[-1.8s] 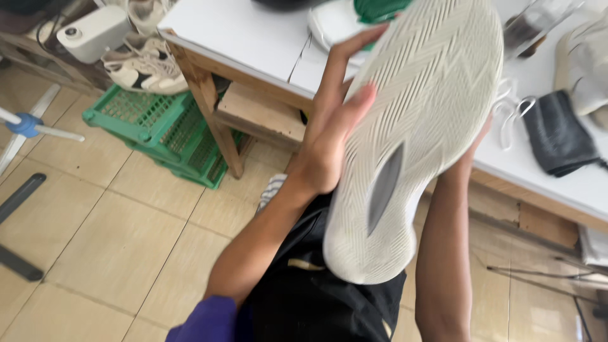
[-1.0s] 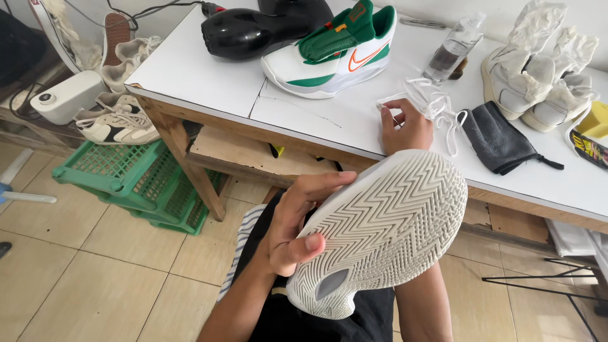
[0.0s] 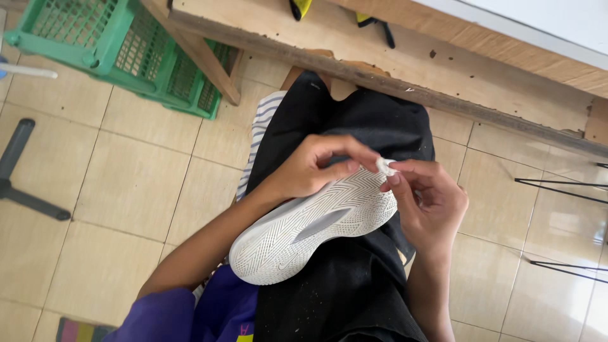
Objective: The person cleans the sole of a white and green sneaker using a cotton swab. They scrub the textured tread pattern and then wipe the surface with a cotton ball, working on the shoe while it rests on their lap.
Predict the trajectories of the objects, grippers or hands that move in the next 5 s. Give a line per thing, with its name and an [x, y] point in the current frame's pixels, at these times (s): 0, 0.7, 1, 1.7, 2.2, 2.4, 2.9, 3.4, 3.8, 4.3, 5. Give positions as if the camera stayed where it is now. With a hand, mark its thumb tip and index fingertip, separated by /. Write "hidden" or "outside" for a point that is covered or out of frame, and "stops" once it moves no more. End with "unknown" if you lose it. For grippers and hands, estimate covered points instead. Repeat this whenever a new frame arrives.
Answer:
white and green sneaker: [313, 226] [312, 229] [312, 227] [311, 228] [310, 228] [310, 226] [305, 222] [293, 234] [293, 234] [292, 235] [298, 238]
white cotton wad: [386, 167] [368, 183] [372, 182] [375, 172] [373, 172] [372, 167] [351, 230] [324, 255] [348, 211] [352, 208] [335, 206]
left hand: [364, 174]/[380, 161] [369, 193]/[363, 177] [370, 182]/[370, 171] [368, 184]/[373, 167] [369, 185]/[371, 172] [367, 179]/[368, 174] [370, 151]/[388, 175] [387, 175]/[381, 217] [386, 171]/[393, 201] [389, 163]/[379, 207] [389, 170]/[373, 201]
right hand: [388, 173]/[393, 165] [372, 187]/[373, 180] [373, 185]/[376, 177] [383, 178]/[381, 178] [378, 177]/[379, 180] [355, 186]/[376, 169] [353, 224]/[347, 229] [336, 252]/[324, 252] [357, 209]/[350, 214] [366, 204]/[360, 212] [350, 208]/[344, 210]

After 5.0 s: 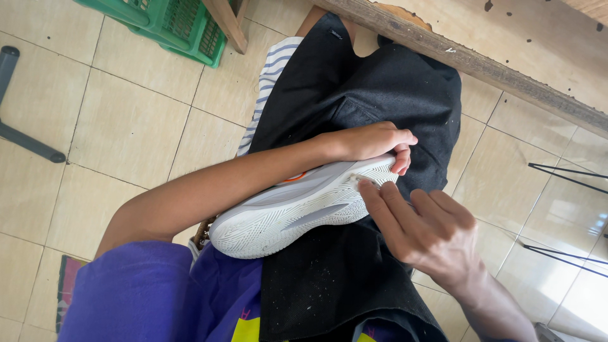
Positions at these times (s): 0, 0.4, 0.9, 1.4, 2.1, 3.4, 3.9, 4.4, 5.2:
white cotton wad: [355, 180] [359, 179] [386, 174] [375, 178] [362, 187] [432, 153] [434, 159] [364, 181] [370, 186]
left hand: [417, 141]/[392, 175] [414, 142]/[391, 172] [414, 138]/[395, 168] [412, 138]/[396, 169] [412, 140]/[394, 171] [433, 154]/[436, 142] [430, 119]/[423, 143] [426, 145]/[398, 160] [424, 147]/[398, 167]
right hand: [372, 183]/[365, 185] [380, 181]/[367, 180] [411, 179]/[390, 179] [395, 186]/[387, 181] [375, 198]/[373, 195] [438, 154]/[435, 150] [440, 162]/[438, 155] [388, 187]/[374, 185] [397, 207]/[381, 190]

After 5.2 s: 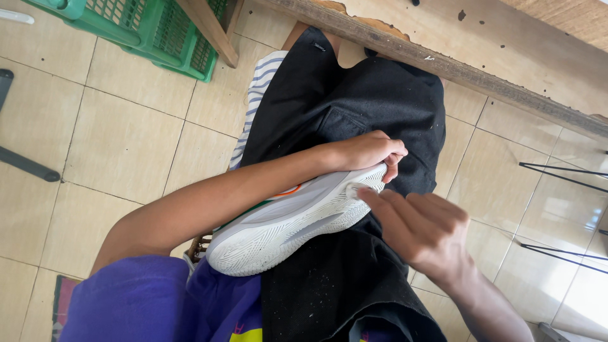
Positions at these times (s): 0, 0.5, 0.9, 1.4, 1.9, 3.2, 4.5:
white cotton wad: [352, 191] [363, 183] [380, 183] [410, 165] [403, 134] [409, 153] [407, 153]
thin metal pick: hidden hidden hidden hidden [462, 157] [391, 218] [402, 208]
left hand: [406, 152]/[382, 172] [397, 148]/[379, 157] [402, 149]/[378, 155] [417, 140]/[420, 159] [407, 132]/[403, 129] [414, 150]/[412, 145] [413, 151]/[412, 148]
right hand: [379, 210]/[363, 195] [379, 185]/[365, 184] [383, 196]/[386, 192] [422, 170]/[409, 174] [453, 168]/[458, 164] [369, 204]/[390, 212] [408, 208]/[412, 217]

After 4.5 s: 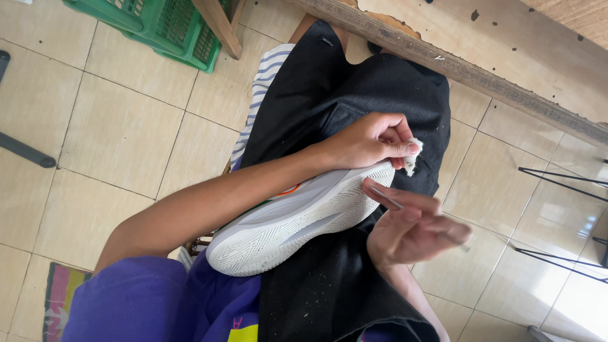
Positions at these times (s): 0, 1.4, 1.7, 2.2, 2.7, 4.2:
thin metal pick: [409, 211] [403, 215] [396, 223] [385, 228] [375, 232] [397, 214]
left hand: [420, 153]/[418, 150] [417, 153]/[416, 149] [416, 152]/[415, 149] [418, 151]/[405, 152] [418, 152]/[405, 152] [417, 152]/[415, 149]
right hand: [414, 211]/[418, 221] [399, 215]/[416, 221] [390, 220]/[406, 227] [378, 223]/[386, 242] [373, 234]/[381, 252] [393, 212]/[402, 222]

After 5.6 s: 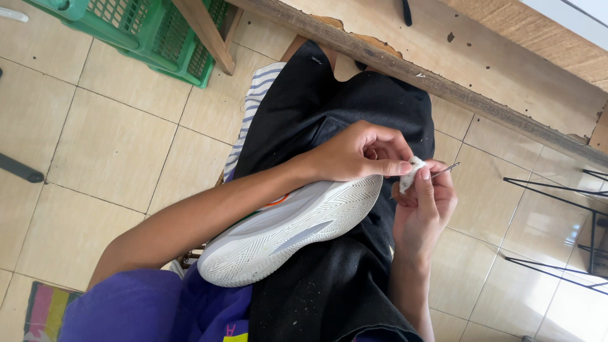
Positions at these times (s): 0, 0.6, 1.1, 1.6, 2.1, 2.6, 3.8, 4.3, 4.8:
white cotton wad: [410, 172] [418, 166] [416, 167] [415, 165] [410, 162] [400, 186] [338, 220] [335, 218] [334, 214]
thin metal pick: [435, 174] [434, 187] [451, 208] [442, 196] [416, 187] hidden hidden hidden hidden
left hand: [408, 171]/[415, 162] [407, 171]/[416, 164] [398, 165]/[409, 154] [400, 162]/[410, 156] [398, 163]/[402, 151] [397, 188]/[402, 174] [393, 158]/[395, 176] [393, 152]/[392, 173] [389, 156]/[388, 176]
right hand: [425, 170]/[418, 167] [401, 171]/[409, 168] [464, 206]/[462, 189] [437, 181]/[443, 184] [409, 177]/[410, 175] [391, 174]/[397, 170] [338, 217]/[333, 213] [336, 217]/[331, 212] [340, 210]/[332, 206]

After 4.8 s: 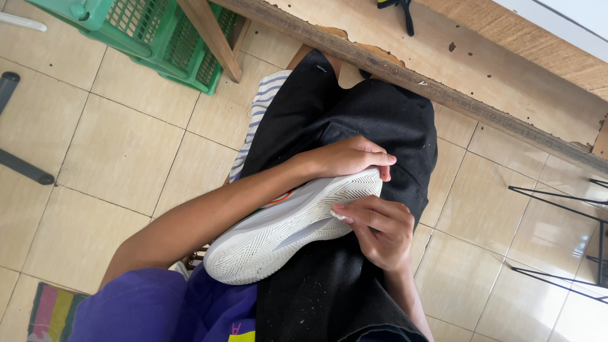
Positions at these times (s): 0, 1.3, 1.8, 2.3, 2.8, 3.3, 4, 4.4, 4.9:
white cotton wad: [338, 215] [349, 199] [372, 213] [356, 198] [384, 182] [358, 198] [359, 199] [350, 197] [344, 206]
left hand: [392, 160]/[391, 180] [392, 159]/[384, 186] [392, 162]/[385, 188] [393, 160]/[384, 185] [395, 155]/[385, 187] [398, 152]/[385, 185] [399, 149]/[385, 185] [397, 151]/[383, 185] [400, 162]/[383, 191]
right hand: [343, 211]/[336, 206] [378, 202]/[353, 203] [370, 208]/[366, 203] [372, 207]/[366, 203] [399, 192]/[392, 192] [375, 204]/[368, 202] [379, 205]/[372, 203] [374, 203]/[357, 203] [359, 212]/[353, 207]

